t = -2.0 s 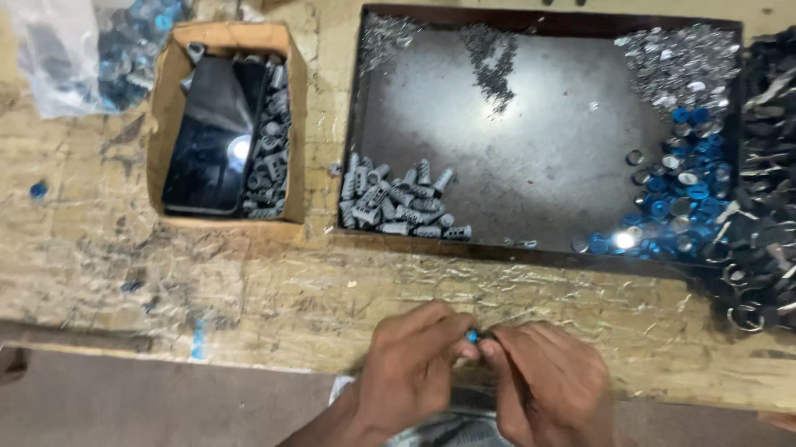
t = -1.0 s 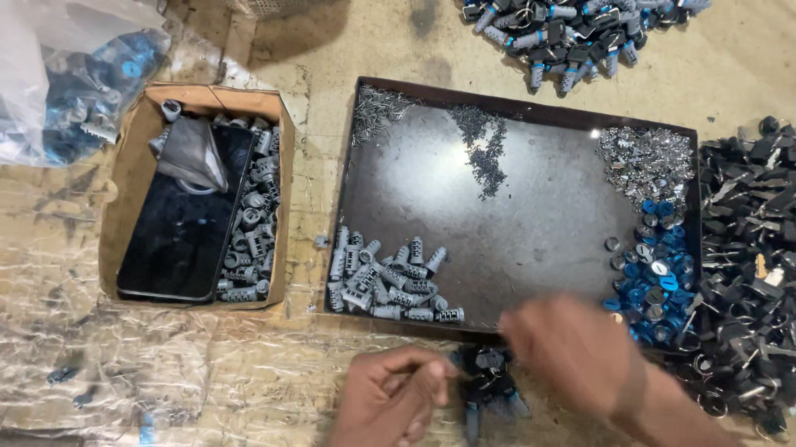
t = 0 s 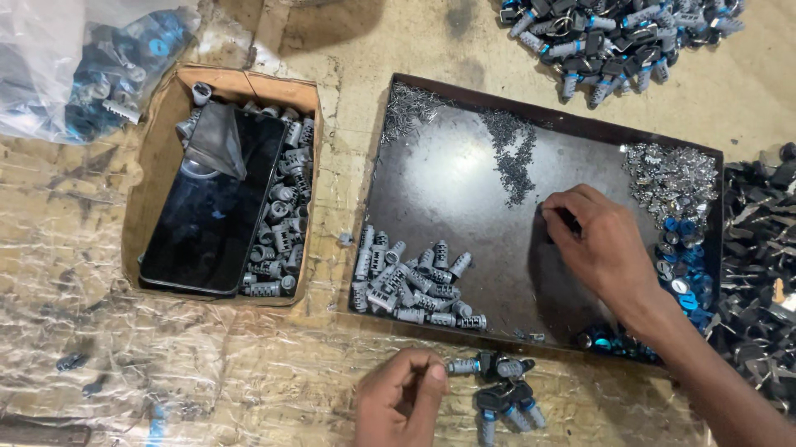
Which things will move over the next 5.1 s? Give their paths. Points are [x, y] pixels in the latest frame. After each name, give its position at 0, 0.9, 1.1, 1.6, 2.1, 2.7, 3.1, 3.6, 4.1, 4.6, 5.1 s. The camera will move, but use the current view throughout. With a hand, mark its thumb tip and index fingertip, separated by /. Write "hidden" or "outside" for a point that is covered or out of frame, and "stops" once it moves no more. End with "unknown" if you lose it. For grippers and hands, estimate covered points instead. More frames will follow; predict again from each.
grey lock cylinder: [471, 322] [471, 322] [471, 322] [471, 322] [471, 322] [471, 322] [471, 322] [471, 322] [471, 322] [537, 288] [515, 431]
tiny silver lock shutter: hidden [515, 423] hidden hidden hidden hidden hidden [508, 437] [481, 414] hidden hidden
left hand: [435, 366]/[440, 372] [512, 421]/[509, 432] [502, 430]/[495, 424] [444, 368]/[443, 371] [469, 380]/[462, 381] [436, 348]/[437, 357] [475, 403]/[487, 411] [490, 431]/[502, 435] [471, 425]/[476, 422] [433, 380]/[442, 392] [490, 428]/[498, 444]
right hand: [544, 213]/[545, 203] [535, 425]/[521, 419] [522, 410]/[516, 396] [442, 157]/[432, 132] [451, 165]/[444, 156] [445, 150]/[432, 140] [494, 418]/[509, 407] [503, 442]/outside [496, 434]/[495, 401] [548, 299]/[545, 253] [518, 442]/[526, 407]

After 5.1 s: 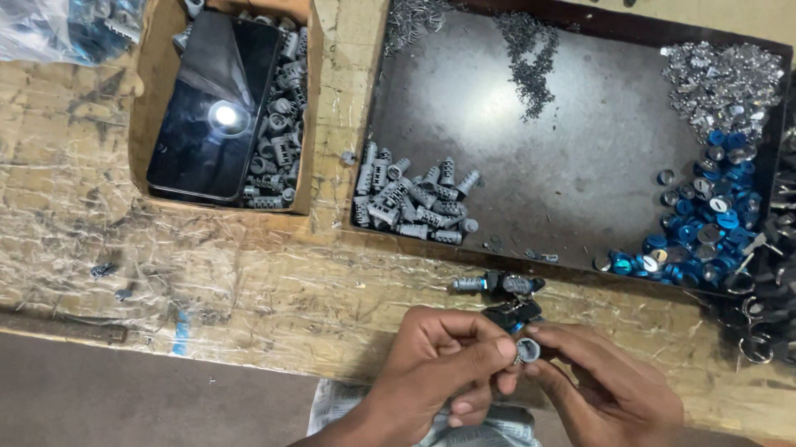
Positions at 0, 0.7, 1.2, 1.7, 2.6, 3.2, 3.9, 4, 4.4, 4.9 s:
key bunch with grey and blue lock cylinders: [510, 300] [510, 300] [510, 300] [510, 300] [510, 300] [510, 300] [512, 320] [520, 322] [521, 315] [555, 335]
grey lock cylinder: [526, 351] [525, 376] [516, 377] [425, 316] [499, 353] [455, 346] [412, 340] [415, 341] [417, 346] [422, 341]
blue lock cap: hidden hidden hidden hidden [514, 354] [466, 346] [415, 338] [418, 339] [421, 344] [426, 339]
left hand: [499, 346]/[507, 361] [508, 362]/[500, 380] [520, 393]/[519, 367] [418, 311]/[419, 306] [493, 365]/[487, 358] [510, 424]/[516, 417] [421, 339]/[419, 327] [424, 341]/[420, 327] [424, 345]/[422, 329] [431, 342]/[430, 324]
right hand: [533, 371]/[543, 338] [521, 389]/[538, 360] [506, 406]/[503, 380] [667, 191]/[679, 189] [531, 363]/[543, 354] [487, 428]/[496, 412] [574, 344]/[590, 325] [602, 345]/[610, 329] [523, 300]/[556, 298] [580, 368]/[583, 325]

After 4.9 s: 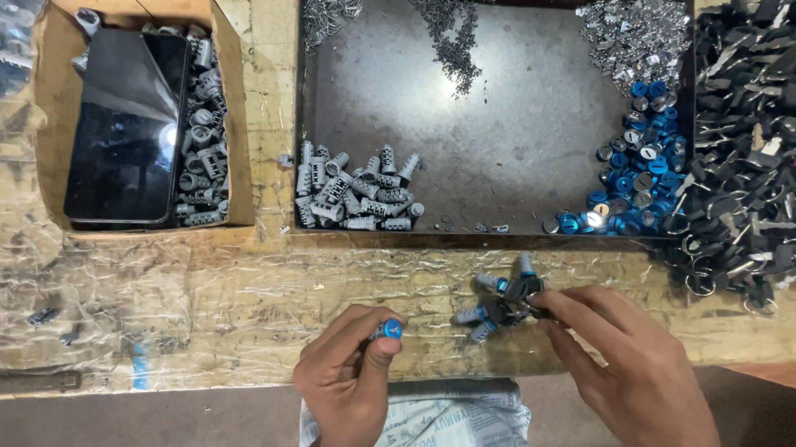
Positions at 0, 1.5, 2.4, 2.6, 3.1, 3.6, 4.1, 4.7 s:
key bunch with grey and blue lock cylinders: [512, 302] [467, 328] [485, 318] hidden hidden hidden hidden hidden
grey lock cylinder: [386, 330] [440, 350] hidden hidden hidden hidden hidden hidden
blue lock cap: [393, 328] [445, 347] hidden hidden hidden hidden hidden hidden
handful of black-headed keys: hidden hidden hidden hidden hidden [708, 283] [629, 296] [611, 300]
left hand: [397, 330]/[396, 313] [445, 355]/[445, 340] [384, 273]/[390, 282] [361, 272]/[368, 281] [366, 267]/[370, 276] [351, 273]/[353, 280] [552, 283]/[594, 235] [520, 320]/[556, 291]
right hand: [543, 329]/[539, 288] [489, 364]/[496, 351] [532, 185]/[516, 195] [623, 11]/[577, 26] [756, 177]/outside [619, 267]/[667, 255] [536, 306]/[563, 296] [575, 322]/[583, 309]

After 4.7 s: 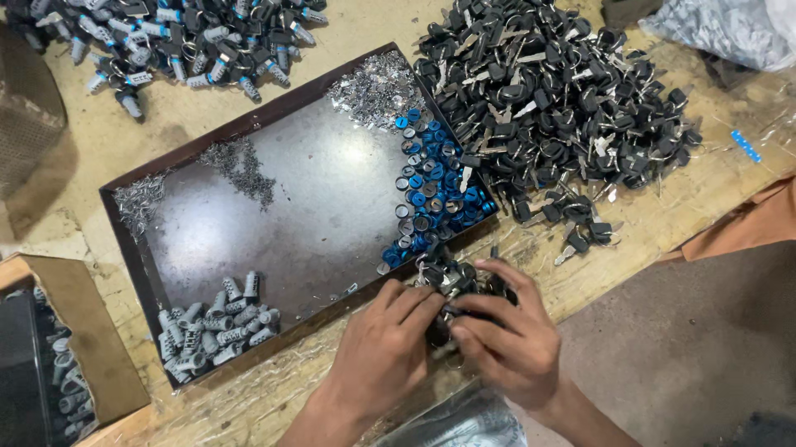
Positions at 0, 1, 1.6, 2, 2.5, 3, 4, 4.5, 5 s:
handful of black-headed keys: [458, 296] [463, 318] [450, 332] stops
handful of black-headed keys: hidden [553, 205] [584, 223] [567, 229] [573, 236] [562, 246] [580, 237] [551, 239] [551, 239]
large heap of black-headed keys: [550, 106] [550, 106] [550, 106] [550, 106] [550, 106] [550, 106] [512, 62] [517, 57] [515, 28]
left hand: [428, 344]/[437, 304] [422, 333]/[426, 304] [541, 181]/[521, 176] [557, 232]/[548, 235] [550, 174]/[535, 166] [551, 170]/[538, 148] [558, 199]/[556, 202] [503, 151]/[538, 41] [506, 76]/outside
right hand: [456, 325]/[458, 310] [521, 230]/[533, 203] [652, 185]/[684, 161] [575, 225]/[577, 200] [605, 171]/[594, 152] [569, 196]/[558, 189] outside [553, 154]/[590, 44] [541, 60]/outside

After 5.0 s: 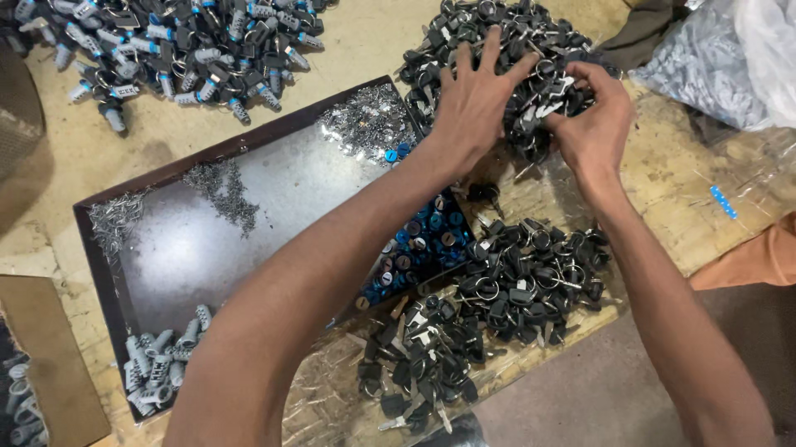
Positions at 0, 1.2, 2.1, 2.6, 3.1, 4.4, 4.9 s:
handful of black-headed keys: [420, 358] [420, 358] [420, 358] [420, 358] [420, 358] [433, 321] [431, 325]
handful of black-headed keys: [535, 281] [535, 281] [542, 283] [552, 265] [549, 245] [461, 290] [461, 290]
large heap of black-headed keys: [510, 72] [519, 87] [492, 92] stops
left hand: [499, 113]/[562, 14] [481, 151]/[471, 47] [473, 265]/[477, 223] [487, 264]/[495, 203] [500, 234]/[505, 178] [442, 385]/[397, 326] [344, 406]/[358, 409]
right hand: [534, 101]/[563, 44] [502, 165]/[508, 156] [485, 356]/[591, 312] [486, 304]/[593, 267] [507, 281]/[606, 229] [470, 303]/[492, 260] [393, 151]/[384, 138]

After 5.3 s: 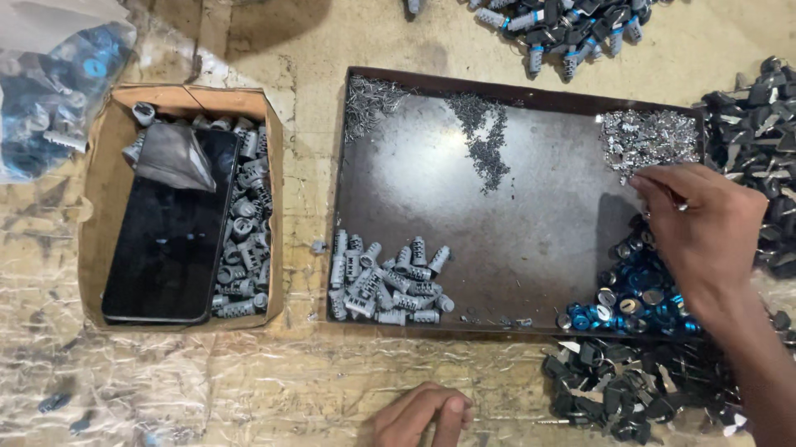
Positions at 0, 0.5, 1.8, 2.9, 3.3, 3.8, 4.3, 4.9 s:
tiny silver lock shutter: [626, 180] hidden [507, 421] [466, 374] hidden hidden hidden [492, 420]
thin metal pin: hidden hidden hidden hidden hidden [411, 156] [450, 276] [497, 419]
left hand: [455, 396]/[460, 406] outside/[498, 438] [487, 427]/[491, 437] [458, 371]/[463, 379] [473, 382]/[470, 387] [484, 396]/[477, 398] [461, 370]/[467, 376] [476, 424]/[491, 424]
right hand: [643, 188]/[641, 182] [496, 444]/[496, 424] [529, 426]/[521, 420] [519, 239]/[513, 229] [402, 158]/[386, 138] [440, 161]/[419, 155] [510, 313]/[511, 300] [494, 422]/[509, 423]

